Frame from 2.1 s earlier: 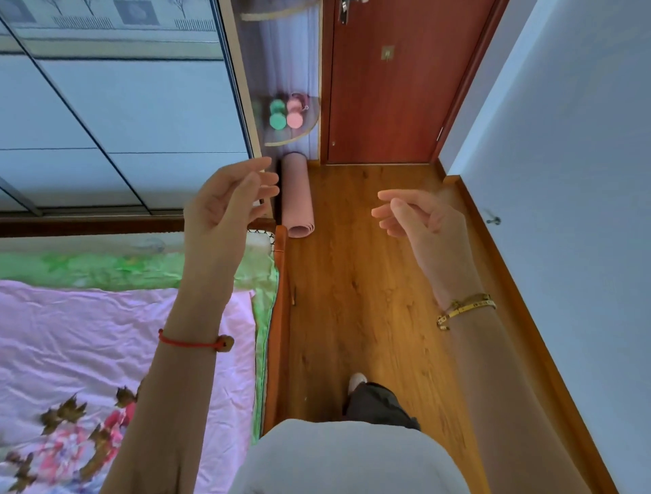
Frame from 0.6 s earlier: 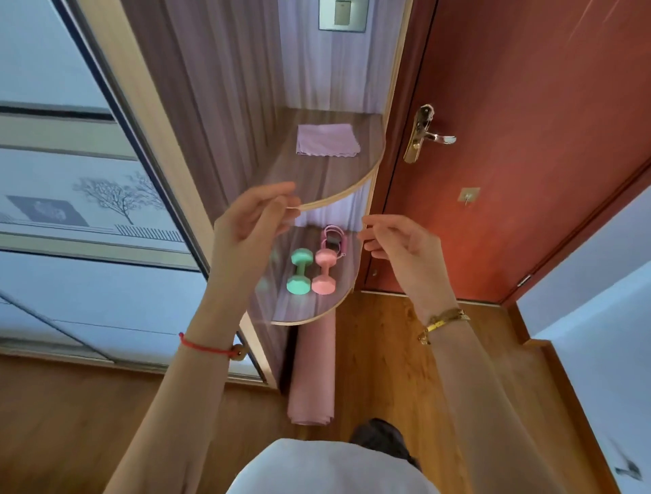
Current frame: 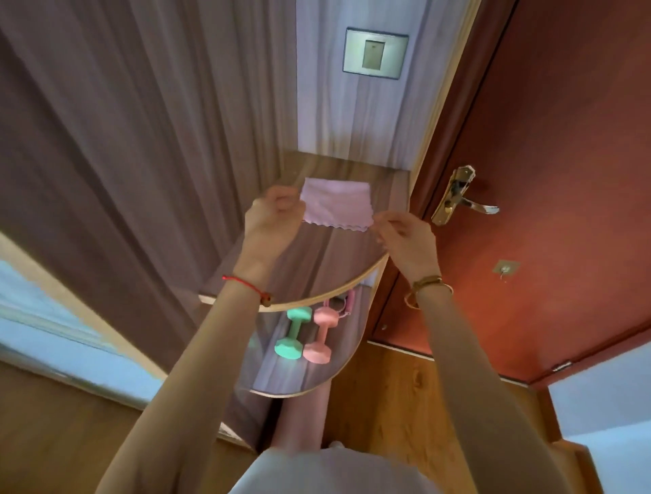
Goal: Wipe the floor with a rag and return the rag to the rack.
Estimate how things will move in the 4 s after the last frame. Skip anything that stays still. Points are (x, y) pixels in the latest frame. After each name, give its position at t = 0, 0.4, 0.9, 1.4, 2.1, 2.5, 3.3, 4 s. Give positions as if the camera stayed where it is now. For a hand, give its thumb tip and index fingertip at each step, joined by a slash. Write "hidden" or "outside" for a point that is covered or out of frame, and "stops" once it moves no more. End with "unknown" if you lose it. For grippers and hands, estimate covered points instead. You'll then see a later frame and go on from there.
folded pink rag: (337, 204) (337, 204) (341, 204) (450, 306) outside hidden outside outside
left hand: (302, 203)/(299, 195) (318, 196)/(304, 174) (324, 201)/(323, 197) (412, 290)/(418, 265) outside outside outside outside
right hand: (378, 219)/(375, 219) (364, 203)/(368, 201) (366, 201)/(367, 202) (481, 335)/(508, 321) outside unknown

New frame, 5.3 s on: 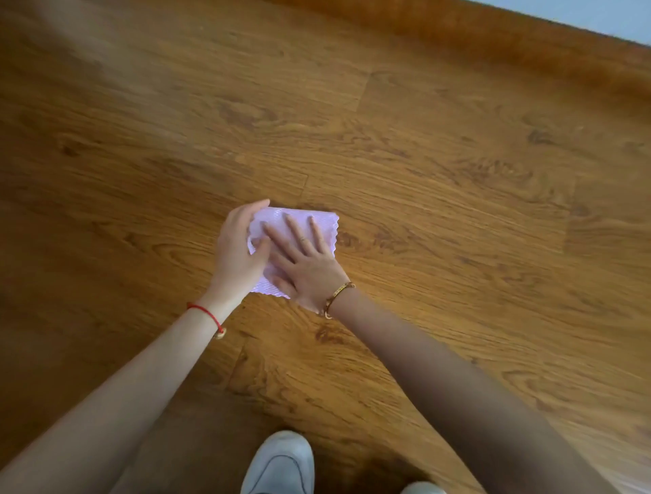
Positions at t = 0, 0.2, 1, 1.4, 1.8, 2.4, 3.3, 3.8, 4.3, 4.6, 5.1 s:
folded pink rag: (292, 252) (367, 251) outside (512, 272) (372, 260) (315, 167) (328, 257) (339, 267) (448, 325) (530, 363) outside
left hand: (259, 242)/(267, 205) (310, 237)/(321, 202) (434, 269)/(457, 245) (380, 254)/(386, 224) (298, 249)/(297, 216) (235, 272)/(223, 237) (249, 275)/(230, 241) (278, 288)/(265, 250) (374, 292)/(376, 252) (440, 310)/(449, 270) (501, 319)/(518, 284)
right hand: (273, 275)/(266, 242) (348, 273)/(344, 236) outside (479, 272)/(497, 241) (352, 281)/(347, 245) (292, 184)/(293, 151) (310, 276)/(302, 240) (317, 287)/(313, 249) (418, 336)/(433, 299) (497, 358)/(522, 327) (627, 369)/outside

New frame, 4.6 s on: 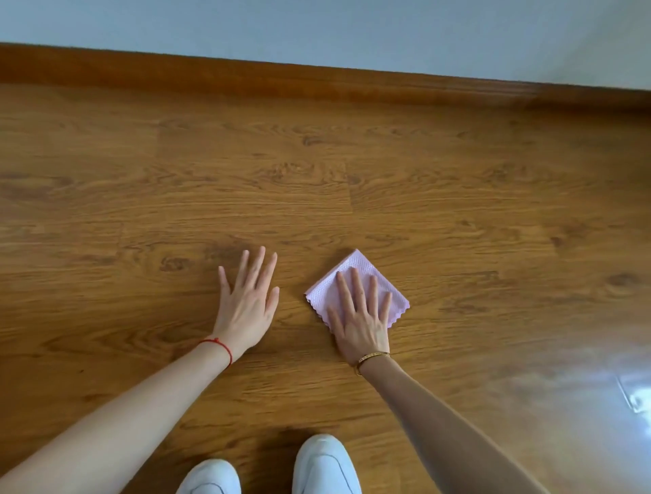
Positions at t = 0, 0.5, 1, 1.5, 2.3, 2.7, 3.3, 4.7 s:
folded pink rag: (357, 298) (442, 276) (441, 234) (359, 221) (181, 231) (151, 236) (262, 289) (388, 239)
left hand: (276, 288)/(272, 254) (326, 275)/(330, 245) (325, 269)/(326, 242) (267, 269)/(262, 238) (138, 320)/(120, 289) (115, 326)/(95, 299) (206, 290)/(192, 264) (347, 247)/(355, 238)
right hand: (334, 306)/(344, 275) (420, 273)/(437, 251) (420, 228)/(437, 209) (337, 226)/(346, 199) (164, 255)/(154, 222) (131, 261)/(119, 226) (244, 318)/(233, 280) (425, 223)/(430, 227)

